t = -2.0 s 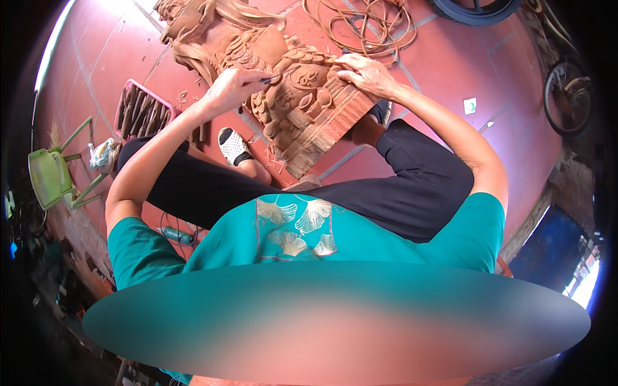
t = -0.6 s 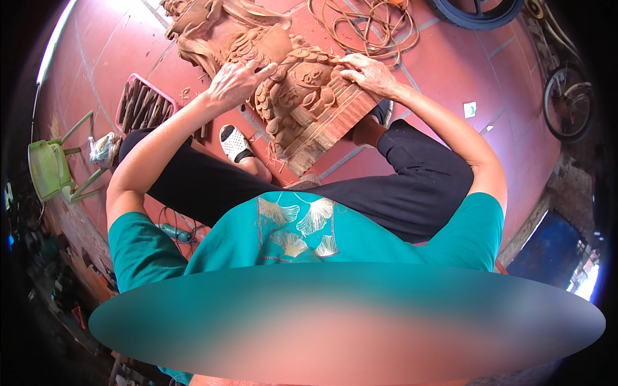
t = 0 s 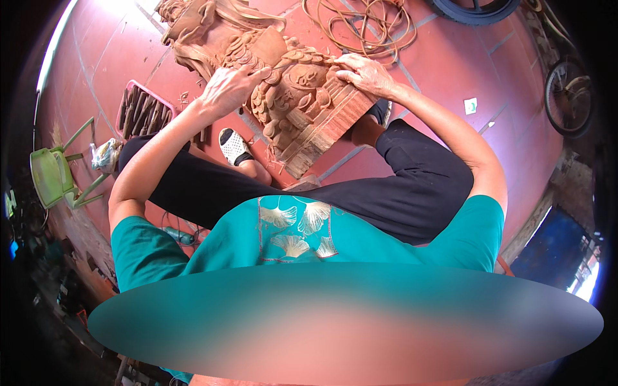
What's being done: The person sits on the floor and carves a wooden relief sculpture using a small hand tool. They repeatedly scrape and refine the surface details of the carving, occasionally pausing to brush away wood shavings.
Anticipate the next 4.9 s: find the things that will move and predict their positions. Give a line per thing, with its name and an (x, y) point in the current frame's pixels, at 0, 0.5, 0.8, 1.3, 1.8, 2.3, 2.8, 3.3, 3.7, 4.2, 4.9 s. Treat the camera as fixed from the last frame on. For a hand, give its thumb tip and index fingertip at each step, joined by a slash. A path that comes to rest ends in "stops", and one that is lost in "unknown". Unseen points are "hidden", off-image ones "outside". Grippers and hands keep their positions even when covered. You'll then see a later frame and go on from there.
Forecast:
small dark metal scraping tool: (253, 71) (264, 77) (252, 64) (257, 58) (265, 68) (261, 55) (267, 68) (269, 57) stops
left hand: (254, 81)/(267, 67) (263, 82)/(270, 69) (246, 70)/(253, 59) (251, 62)/(256, 55) (260, 70)/(262, 63) (253, 59)/(257, 53) (261, 72)/(264, 63) (259, 64)/(262, 57) (276, 66)/(278, 60) (263, 63)/(267, 54) (263, 61)/(266, 55)

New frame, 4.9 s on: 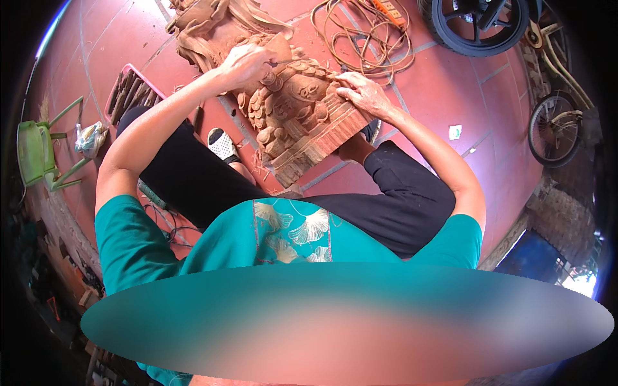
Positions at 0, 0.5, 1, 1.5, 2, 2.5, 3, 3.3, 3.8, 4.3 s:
small dark metal scraping tool: (271, 64) (269, 59) (289, 47) (280, 47) (277, 47) (274, 46) (267, 51) (268, 55) stops
left hand: (267, 66)/(270, 60) (263, 62)/(269, 52) (274, 43)/(275, 43) (268, 44)/(266, 41) (270, 45)/(265, 45) (266, 43)/(264, 41) (267, 51)/(268, 44) (264, 56)/(265, 52) (266, 54)/(261, 54) (264, 65)/(267, 60)

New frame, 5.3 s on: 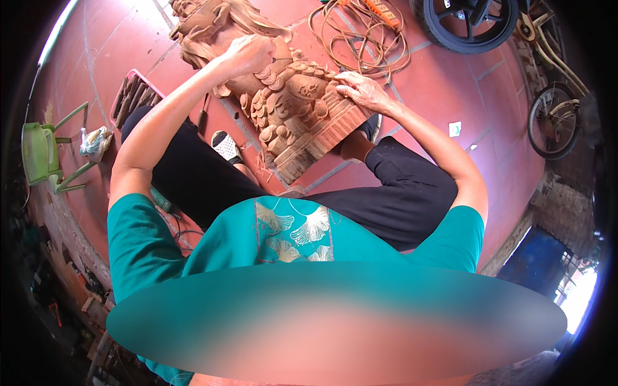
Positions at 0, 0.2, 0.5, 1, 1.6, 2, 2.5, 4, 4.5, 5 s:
small dark metal scraping tool: (271, 59) (270, 61) (268, 65) (264, 72) hidden hidden hidden (272, 71) (266, 72) (267, 75)
left hand: (267, 58)/(267, 54) (268, 69)/(266, 65) (262, 75)/(262, 70) (259, 74)/(260, 69) (255, 87)/(256, 82) (256, 83)/(256, 78) (250, 94)/(260, 81) (264, 73)/(270, 65) (258, 79)/(270, 70) (259, 78)/(268, 68)
right hand: (339, 89)/(337, 78) (340, 90)/(338, 79) (340, 89)/(337, 78) (341, 89)/(339, 80) (340, 89)/(339, 79) (340, 90)/(339, 79) (340, 91)/(339, 79) (402, 114)/(403, 104) (368, 148)/(364, 140) (519, 159)/(523, 148)

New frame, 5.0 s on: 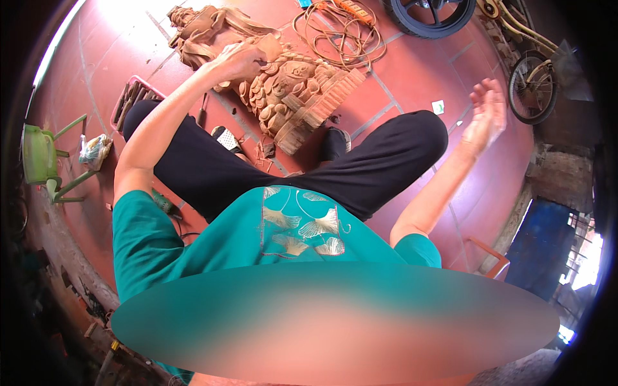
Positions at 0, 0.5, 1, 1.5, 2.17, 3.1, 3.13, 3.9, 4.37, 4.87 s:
left hand: (255, 65)/(261, 58) (261, 67)/(268, 62) (253, 76)/(263, 64) (250, 74)/(256, 68) (254, 73)/(262, 65) (263, 75)/(270, 69) (264, 74)/(271, 68) (368, 48)/(371, 40) (441, 81)/(444, 73) (476, 108)/(477, 100)
right hand: (491, 89)/(493, 82) (350, 58)/(355, 57) (347, 60)/(348, 58) (348, 57)/(347, 56) (345, 59)/(346, 59) (344, 61)/(344, 62) (344, 61)/(344, 62) (287, 46)/(290, 36) (313, 42)/(315, 33) (334, 41)/(337, 33)

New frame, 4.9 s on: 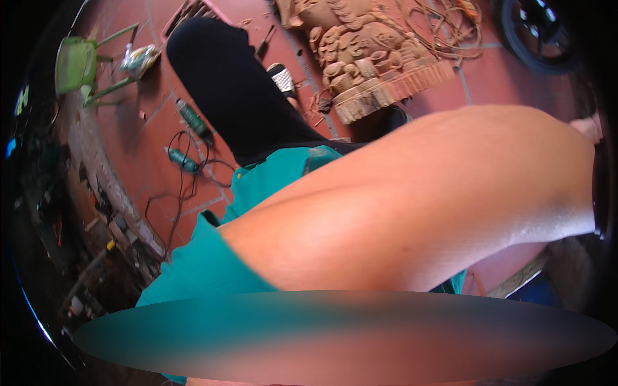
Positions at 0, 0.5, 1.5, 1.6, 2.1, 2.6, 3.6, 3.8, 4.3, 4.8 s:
small dark metal scraping tool: hidden hidden hidden hidden (365, 18) (366, 4) hidden hidden (374, 10) (374, 8)
right hand: (437, 24)/(443, 17) (458, 13)/(464, 9) (433, 44)/(434, 46) (433, 45)/(434, 46) (436, 44)/(436, 45) stops

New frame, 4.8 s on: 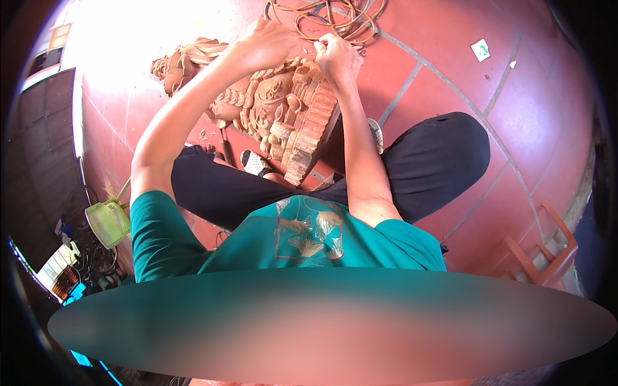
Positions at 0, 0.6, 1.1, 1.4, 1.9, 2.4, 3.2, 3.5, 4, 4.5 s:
small dark metal scraping tool: (246, 76) (248, 70) (261, 57) (260, 58) hidden hidden hidden (264, 78) (251, 84) hidden
left hand: (279, 46)/(278, 48) (249, 73)/(249, 66) (253, 58)/(253, 54) (248, 57)/(250, 55) (258, 76)/(257, 72) (262, 61)/(261, 60) (265, 60)/(264, 59) (263, 81)/(261, 76) (248, 87)/(250, 80) (266, 85)/(266, 78)

